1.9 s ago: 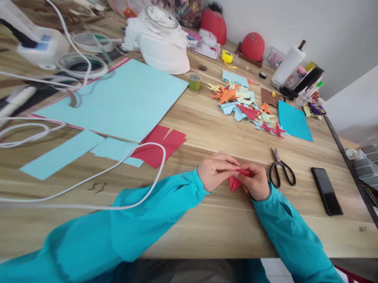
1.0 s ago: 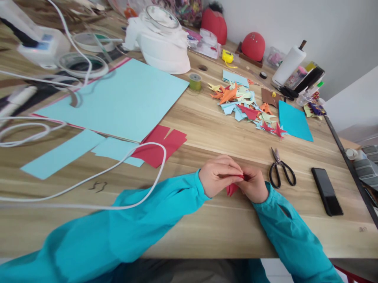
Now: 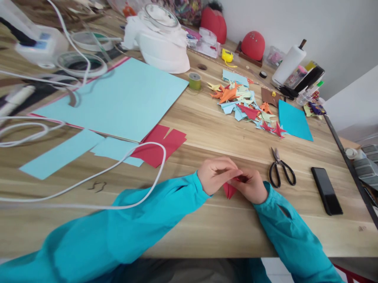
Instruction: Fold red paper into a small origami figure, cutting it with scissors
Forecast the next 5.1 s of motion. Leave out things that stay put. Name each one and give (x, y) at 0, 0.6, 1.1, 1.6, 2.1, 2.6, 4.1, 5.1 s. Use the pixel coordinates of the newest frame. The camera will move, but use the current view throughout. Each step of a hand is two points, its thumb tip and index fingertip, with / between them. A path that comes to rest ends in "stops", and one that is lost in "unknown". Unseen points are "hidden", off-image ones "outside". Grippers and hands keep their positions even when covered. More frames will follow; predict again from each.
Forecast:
small folded red origami paper: (230, 189) (230, 186) (235, 183) (231, 187) (236, 174) (235, 167) (233, 171) (239, 183)
left hand: (242, 170)/(240, 178) (239, 166)/(236, 179) (240, 172)/(237, 175) (239, 167)/(239, 170) (238, 167)/(238, 166) (236, 163)/(233, 157) (238, 167)/(235, 163) (235, 170)/(238, 170)
right hand: (227, 182)/(228, 184) (227, 180)/(229, 180) (231, 176)/(234, 179) (227, 181)/(228, 183) (240, 169)/(235, 171) (244, 165)/(236, 167) (238, 169)/(236, 170) (237, 177)/(242, 180)

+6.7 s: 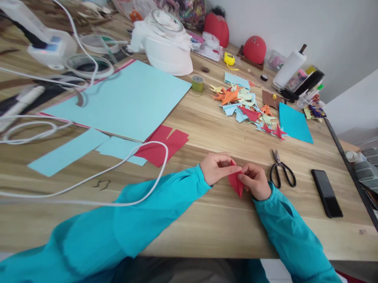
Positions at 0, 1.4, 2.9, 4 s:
small folded red origami paper: (236, 182) (232, 180) (235, 169) (237, 169)

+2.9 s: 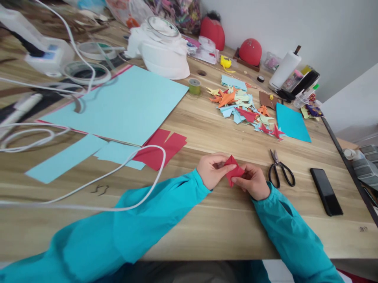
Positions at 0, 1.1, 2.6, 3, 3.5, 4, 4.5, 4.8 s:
small folded red origami paper: (233, 170) (235, 170) (236, 171) (237, 169) (241, 174) (242, 182) (243, 177) (241, 169)
left hand: (238, 166)/(235, 168) (239, 171)/(237, 165) (242, 168)/(237, 173) (246, 179)/(237, 181) (244, 188)/(237, 188) (243, 190)/(236, 196) (244, 189)/(239, 191) (245, 182)/(239, 183)
right hand: (230, 180)/(238, 177) (234, 177)/(234, 175) (240, 168)/(243, 174) (238, 170)/(243, 175) (231, 179)/(237, 176) (235, 173)/(241, 182) (236, 173)/(241, 176) (237, 171)/(240, 175)

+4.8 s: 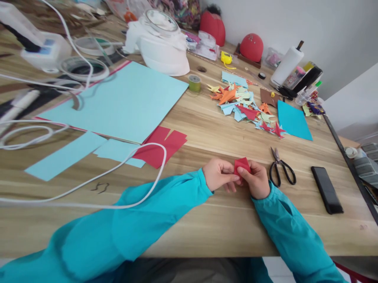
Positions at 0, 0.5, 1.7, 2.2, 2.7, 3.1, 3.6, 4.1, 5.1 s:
small folded red origami paper: (242, 167) (241, 172) (239, 153) (239, 161) (241, 164) (239, 170) stops
left hand: (246, 180)/(240, 181) (247, 184)/(239, 185) (239, 160)/(241, 162) (235, 160)/(237, 151) (238, 158)/(235, 166) (244, 166)/(240, 167) (242, 169)/(238, 168) (243, 172)/(243, 159) (239, 169)/(239, 166)
right hand: (238, 169)/(241, 173) (240, 167)/(241, 176) (253, 157)/(249, 158) (239, 169)/(241, 167) (246, 162)/(247, 163) (242, 166)/(241, 163) (238, 167)/(238, 167) (246, 161)/(242, 165) (244, 168)/(244, 160)

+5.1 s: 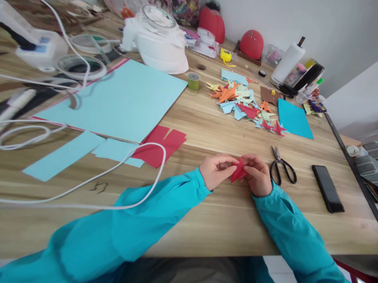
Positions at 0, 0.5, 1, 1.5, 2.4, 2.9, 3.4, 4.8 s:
left hand: (239, 168)/(240, 165) (233, 169)/(239, 164) (238, 174)/(240, 164) (242, 176)/(237, 165) (242, 166)/(234, 162) (243, 171)/(236, 164) (241, 178)/(236, 163) (234, 169)/(237, 159)
right hand: (244, 167)/(244, 159) (240, 171)/(240, 168) (243, 166)/(242, 164) (243, 165)/(242, 163) (241, 170)/(241, 163) (242, 171)/(242, 166) (247, 167)/(246, 164) (241, 169)/(243, 161)

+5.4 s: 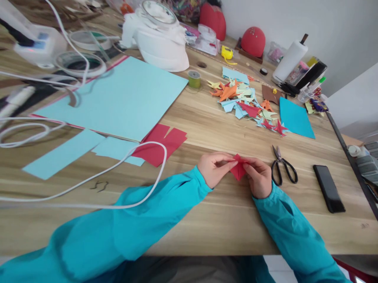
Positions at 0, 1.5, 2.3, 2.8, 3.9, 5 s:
small folded red origami paper: (238, 167) (237, 168) (237, 170) (236, 173) (232, 178) (234, 177)
right hand: (244, 164)/(243, 160) (237, 169)/(242, 160) (237, 169)/(241, 165) (238, 169)/(240, 168) (232, 173)/(233, 175) (233, 172)/(232, 171)

